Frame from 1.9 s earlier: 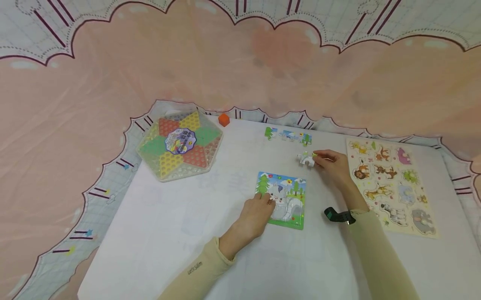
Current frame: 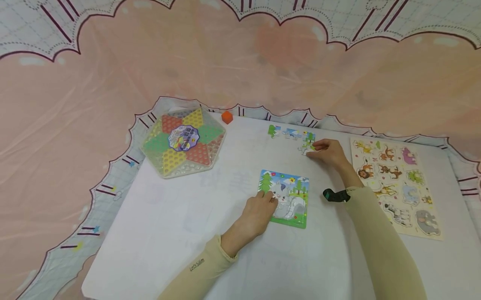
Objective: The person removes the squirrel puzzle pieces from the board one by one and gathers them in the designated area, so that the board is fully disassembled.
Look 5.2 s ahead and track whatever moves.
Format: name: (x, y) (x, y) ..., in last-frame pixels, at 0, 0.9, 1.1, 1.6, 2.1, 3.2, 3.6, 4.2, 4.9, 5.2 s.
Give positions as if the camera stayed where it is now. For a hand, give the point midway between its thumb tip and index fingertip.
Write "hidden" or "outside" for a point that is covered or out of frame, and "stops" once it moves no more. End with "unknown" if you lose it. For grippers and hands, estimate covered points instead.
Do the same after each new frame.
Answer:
right hand: (305, 150) (309, 148) (309, 151) (306, 151) (307, 152) (306, 152) (307, 151) (297, 167) (279, 194) (280, 192)

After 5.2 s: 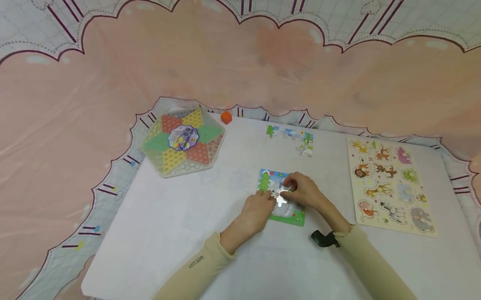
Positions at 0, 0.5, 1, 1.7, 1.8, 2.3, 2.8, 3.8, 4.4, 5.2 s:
puzzle piece with squirrel face: (280, 195) (279, 189) (284, 160) (287, 148) stops
right hand: (278, 191) (277, 184) (284, 151) (285, 140) (285, 141) (284, 142) (284, 145) (286, 150) stops

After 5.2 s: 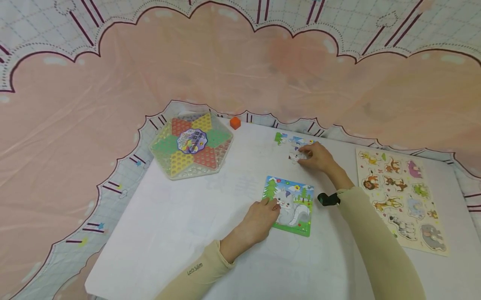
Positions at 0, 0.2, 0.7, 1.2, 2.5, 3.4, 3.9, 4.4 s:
puzzle piece with tree trunk: (271, 196) (271, 196) (271, 196) (271, 198) (278, 152) stops
right hand: (294, 157) (294, 157) (284, 171) (272, 198) (274, 149) stops

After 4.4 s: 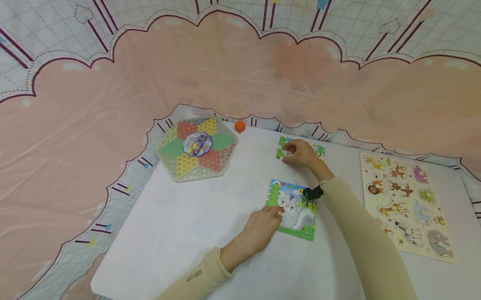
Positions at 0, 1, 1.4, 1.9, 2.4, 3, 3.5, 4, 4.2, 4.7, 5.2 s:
left hand: (271, 221) (271, 222) (271, 221) (271, 222) (272, 221) (272, 221) (272, 221) (278, 225) (282, 227) stops
right hand: (278, 155) (279, 155) (279, 155) (291, 148) (297, 185) (282, 208) (295, 211) (301, 221) (299, 221) (300, 219) (300, 217)

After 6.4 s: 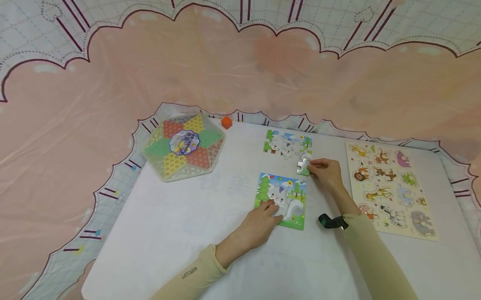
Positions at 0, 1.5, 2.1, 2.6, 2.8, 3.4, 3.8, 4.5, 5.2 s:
puzzle piece with squirrel body: (282, 212) (282, 212) (282, 212) (282, 212) (282, 212) (281, 212) (282, 212) (285, 193) (284, 166)
right hand: (304, 165) (304, 166) (305, 167) (302, 168) (288, 189) (279, 215) (279, 215) (288, 189) (286, 162)

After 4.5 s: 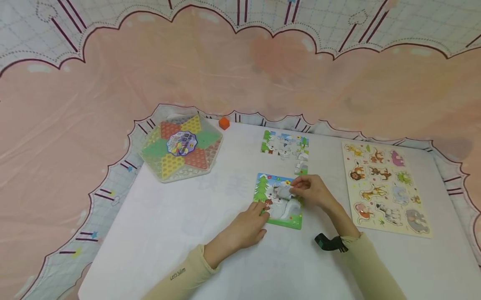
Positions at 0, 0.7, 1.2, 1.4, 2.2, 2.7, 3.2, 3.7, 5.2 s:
puzzle piece with squirrel body: (283, 193) (282, 166) stops
right hand: (286, 189) (283, 162) (284, 163) (280, 166) (284, 163) (283, 168) (280, 168) (262, 195) (260, 204)

